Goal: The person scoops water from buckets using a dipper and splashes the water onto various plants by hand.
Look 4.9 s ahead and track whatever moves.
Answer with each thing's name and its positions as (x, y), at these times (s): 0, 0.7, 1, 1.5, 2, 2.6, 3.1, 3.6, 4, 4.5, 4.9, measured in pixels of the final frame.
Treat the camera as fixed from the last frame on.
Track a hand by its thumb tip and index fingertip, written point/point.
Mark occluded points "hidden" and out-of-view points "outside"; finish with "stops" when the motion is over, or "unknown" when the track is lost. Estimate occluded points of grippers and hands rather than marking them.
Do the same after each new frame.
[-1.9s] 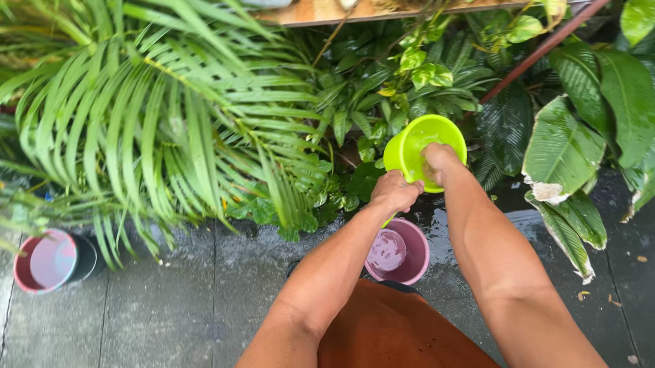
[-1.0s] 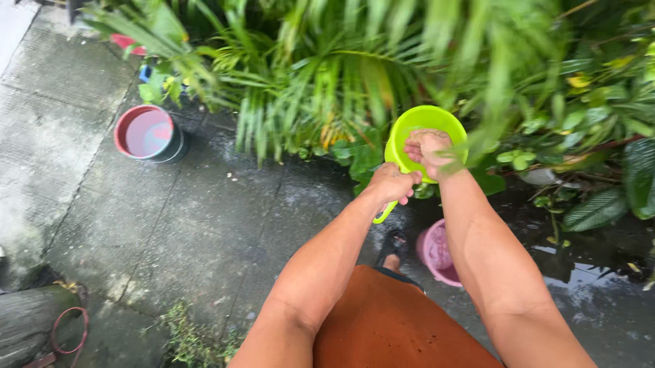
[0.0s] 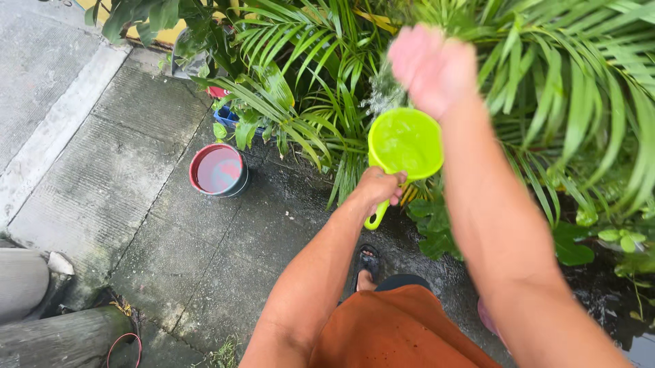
lime green plastic water dipper: (403, 146) (403, 97) (392, 96) (389, 100) (388, 92) (391, 97) (366, 79) (340, 76) (326, 72) (305, 66) (323, 58)
left hand: (405, 176)/(404, 183) (393, 121)/(383, 121) (384, 121)/(383, 130) (373, 126)/(372, 131) (378, 116)/(379, 123) (377, 127)/(374, 133) (362, 103)/(359, 111) (340, 101)/(338, 111) (316, 102)/(311, 108) (304, 88)/(306, 98) (313, 88)/(313, 93)
right hand: (438, 41)/(435, 52) (415, 114)/(413, 117) outside (415, 115)/(414, 117) outside (399, 106)/(390, 107) (380, 13)/(381, 8) (323, 19)/(319, 12) (349, 85)/(352, 91) outside (342, 73)/(350, 78)

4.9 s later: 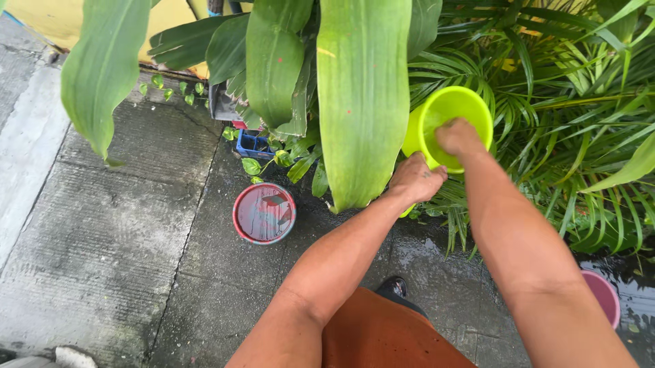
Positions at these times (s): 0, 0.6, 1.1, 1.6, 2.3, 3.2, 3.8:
lime green plastic water dipper: (448, 130) (431, 127) (438, 129) (441, 123) (413, 123) (423, 132) (433, 153)
left hand: (442, 171)/(430, 169) (431, 160)/(430, 164) (439, 167)/(432, 174) (435, 159)/(428, 163) (418, 154)/(411, 161) (430, 163)/(423, 171) (442, 187)/(435, 193)
right hand: (441, 128)/(446, 131) (437, 40)/(429, 35) (435, 101)/(421, 100) (433, 113)/(437, 110) unknown

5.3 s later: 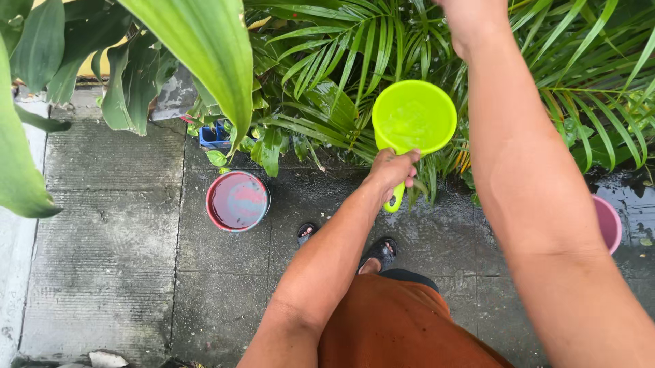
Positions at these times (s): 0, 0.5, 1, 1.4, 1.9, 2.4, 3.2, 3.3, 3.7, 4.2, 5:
lime green plastic water dipper: (413, 120) (405, 119) (390, 109) (335, 124) (278, 161) (279, 186) (288, 169) (285, 169) (282, 182) (286, 233) outside
left hand: (418, 153)/(414, 160) (415, 153)/(409, 159) (399, 144)/(392, 154) (354, 151)/(357, 159) (300, 178)/(301, 185) (295, 198)/(289, 204) (301, 178)/(298, 186) (295, 179)/(294, 188) (297, 195)/(300, 197) (313, 239)/(321, 241) outside
right hand: outside/(432, 5) (396, 76)/(387, 77) (380, 110)/(378, 105) (333, 10)/(330, 12) (293, 132)/(292, 129) (301, 173)/(300, 170) (305, 166)/(305, 164) (302, 167)/(301, 165) (283, 178)/(281, 175) (274, 253)/(270, 250) outside

